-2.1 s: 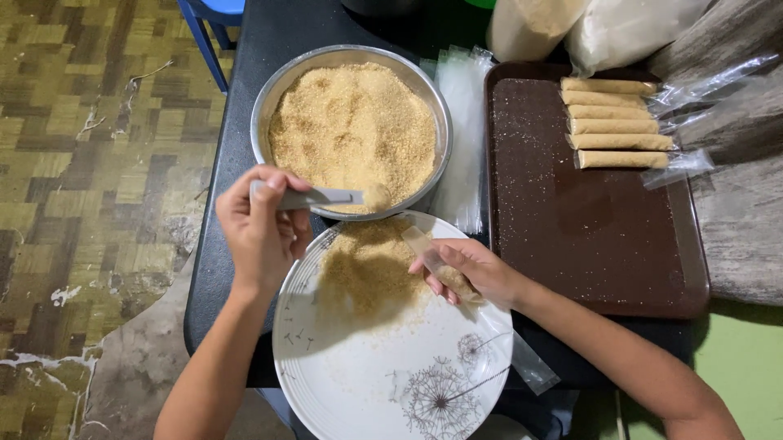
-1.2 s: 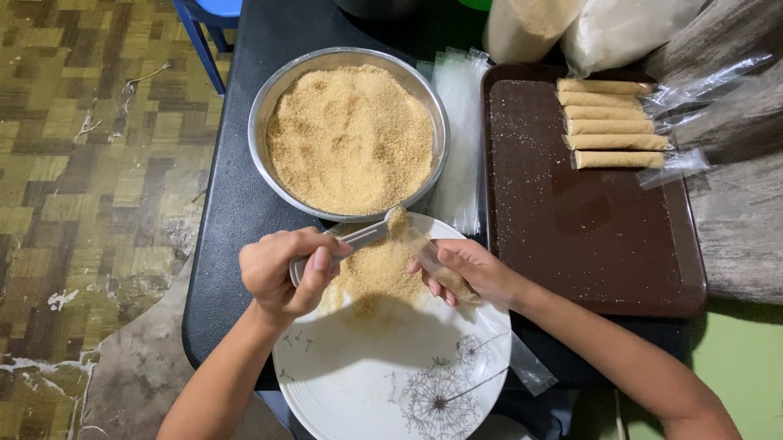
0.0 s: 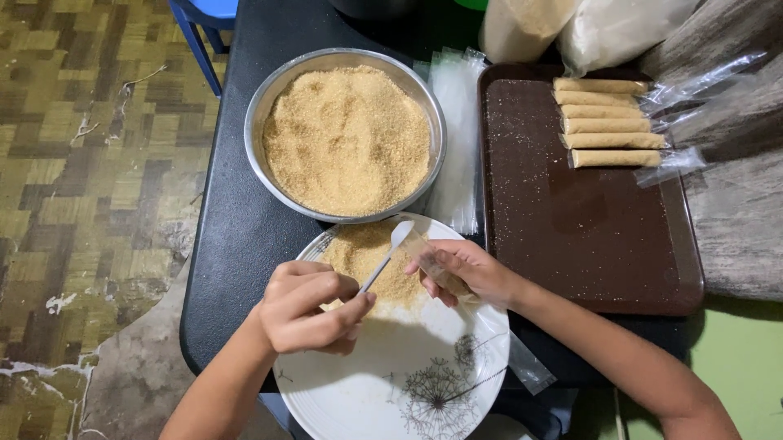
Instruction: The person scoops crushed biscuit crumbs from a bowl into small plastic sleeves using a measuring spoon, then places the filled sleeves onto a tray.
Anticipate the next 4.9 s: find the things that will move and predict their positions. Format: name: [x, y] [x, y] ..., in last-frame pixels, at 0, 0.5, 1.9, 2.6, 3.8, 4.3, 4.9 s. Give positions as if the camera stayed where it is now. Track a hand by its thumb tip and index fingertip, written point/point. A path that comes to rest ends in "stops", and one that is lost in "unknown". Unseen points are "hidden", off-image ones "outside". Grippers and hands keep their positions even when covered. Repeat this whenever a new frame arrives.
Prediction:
gray measuring spoon: [373, 275] [370, 269] [308, 183] [326, 222] [357, 267] [374, 279] [302, 185]
left hand: [359, 314]/[373, 304] [352, 324]/[367, 297] [277, 172]/[299, 173] [285, 215]/[311, 224] [346, 298]/[361, 290] [364, 319]/[375, 310] [286, 178]/[299, 181]
right hand: [437, 250]/[413, 270] [442, 252]/[415, 271] [432, 251]/[404, 268] [430, 251]/[409, 269] [431, 251]/[412, 270] [432, 252]/[409, 271] [468, 242]/[429, 259]

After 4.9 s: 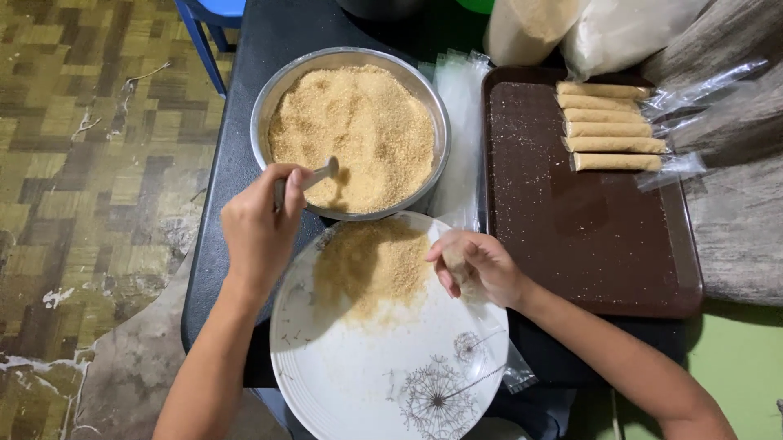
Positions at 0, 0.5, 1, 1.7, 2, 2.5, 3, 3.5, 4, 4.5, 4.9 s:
gray measuring spoon: [308, 181] [323, 190] [316, 185] [329, 220] [336, 235] [346, 249] [362, 266] [369, 271] [382, 276] [383, 277] [336, 233]
left hand: [293, 173]/[305, 177] [300, 181]/[318, 184] [288, 174]/[307, 178] [287, 211]/[312, 224] [305, 237]/[324, 245] [316, 264]/[336, 267] [347, 296]/[360, 290] [355, 304]/[367, 300] [370, 324]/[370, 305] [374, 317]/[372, 310] [305, 287]/[320, 274]
right hand: [470, 241]/[431, 258] [451, 256]/[422, 261] [449, 246]/[416, 263] [430, 262]/[409, 266] [428, 266]/[407, 266] [428, 264]/[409, 265] [429, 264]/[407, 264] [428, 267]/[407, 265] [433, 275]/[404, 267] [433, 272]/[405, 269] [444, 287]/[433, 265]

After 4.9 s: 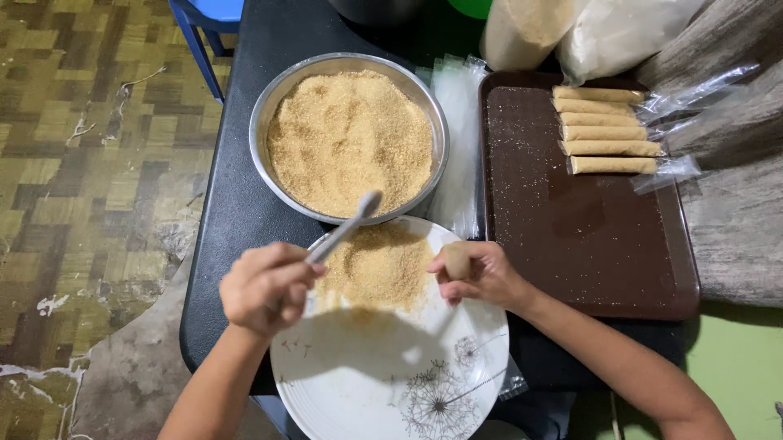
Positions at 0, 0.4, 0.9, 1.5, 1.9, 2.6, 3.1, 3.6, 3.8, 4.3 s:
gray measuring spoon: [335, 237] [310, 199] [322, 202] [313, 196] [302, 203] [333, 259] [348, 274] [363, 286] [369, 286] [378, 288]
left hand: [304, 291]/[320, 278] [284, 215]/[303, 221] [300, 194]/[318, 202] [289, 187]/[305, 192] [267, 190]/[289, 206] [310, 284]/[324, 277] [330, 308]/[340, 301] [347, 329]/[354, 312] [359, 336]/[359, 317] [373, 338]/[366, 328]
right hand: [444, 290]/[432, 268] [450, 281]/[431, 260] [432, 282]/[416, 270] [456, 257]/[417, 271] [445, 258]/[418, 275] [436, 257]/[421, 283] [437, 255]/[415, 278] stops

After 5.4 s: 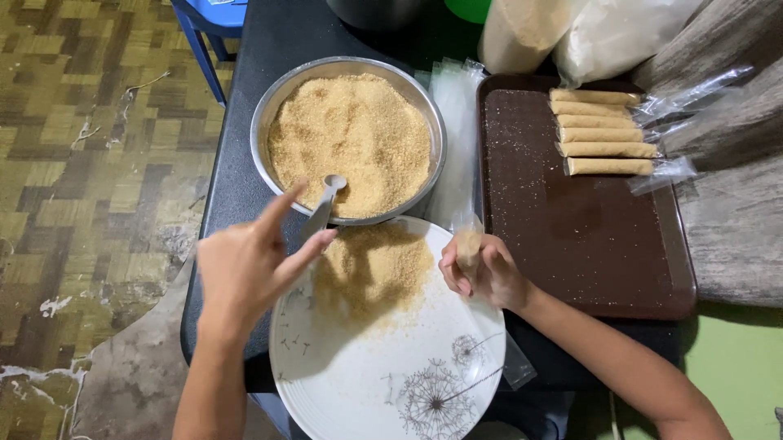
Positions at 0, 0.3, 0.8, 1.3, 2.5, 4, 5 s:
gray measuring spoon: [322, 211] [322, 211] [322, 211] [322, 211] [294, 166] [300, 181] [349, 255]
clear plastic sleeve partly filled with crumbs: [485, 299] [487, 299] [483, 303] [482, 304] [478, 303] [474, 303] [465, 300]
left hand: [331, 232]/[304, 198] [317, 373]/[303, 366] unknown
right hand: [496, 244]/[446, 263] [493, 245]/[446, 263] [487, 243]/[442, 262] [481, 246]/[439, 265] [472, 244]/[434, 265] [455, 247]/[424, 261] [437, 249]/[415, 266]

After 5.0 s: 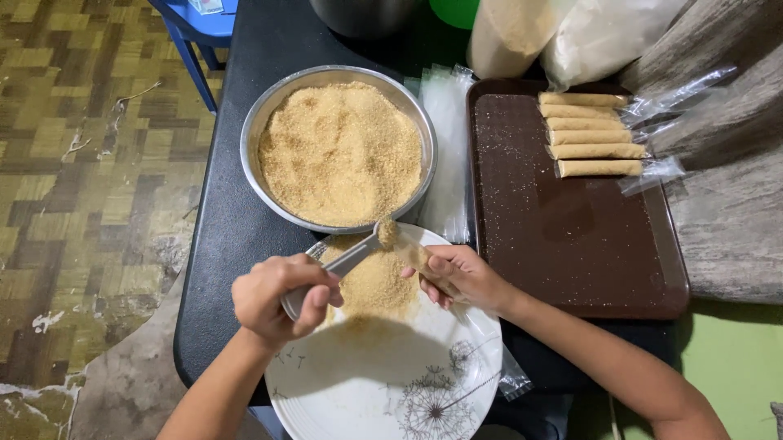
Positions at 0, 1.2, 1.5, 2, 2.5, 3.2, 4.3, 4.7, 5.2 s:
gray measuring spoon: [343, 264] [377, 285] [382, 286] [300, 210] [307, 217] [310, 219] [301, 214] [303, 198] [313, 205]
clear plastic sleeve partly filled with crumbs: [461, 304] [462, 303] [462, 304] [483, 297] [496, 265] [510, 269] [606, 255] [489, 271] [465, 278]
left hand: [326, 289]/[334, 287] [368, 347]/[367, 320] [373, 335]/[368, 324] [273, 230]/[291, 232] [278, 221]/[296, 226] [288, 219]/[304, 224] [276, 216]/[290, 221] [287, 193]/[294, 195] [289, 194]/[303, 203]
right hand: [432, 254]/[411, 272] [436, 265]/[407, 277] [438, 266]/[407, 277] [466, 283]/[445, 272] [511, 236]/[483, 261] [552, 232]/[498, 249] [640, 211]/[624, 201] [457, 240]/[440, 240] [434, 235]/[408, 257]

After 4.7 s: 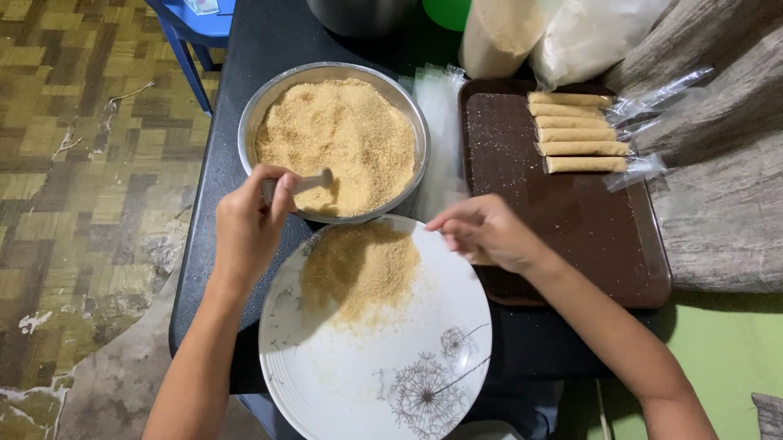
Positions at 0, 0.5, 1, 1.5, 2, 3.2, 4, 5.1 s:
gray measuring spoon: [301, 185] [310, 191] [307, 191] [311, 192] [300, 187] [331, 242] [345, 260] [362, 262]
clear plastic sleeve partly filled with crumbs: [480, 254] [457, 262] [453, 262] stops
left hand: [285, 178]/[293, 180] [288, 179]/[301, 188] [287, 179]/[301, 188] [288, 178]/[301, 188] [270, 172]/[287, 184] [315, 262]/[325, 266] [337, 285]/[344, 286] [357, 297]/[367, 292]
right hand: [449, 224]/[433, 226] [427, 220]/[403, 243] [422, 223]/[403, 246] [422, 228]/[402, 248] [418, 239]/[404, 246] stops

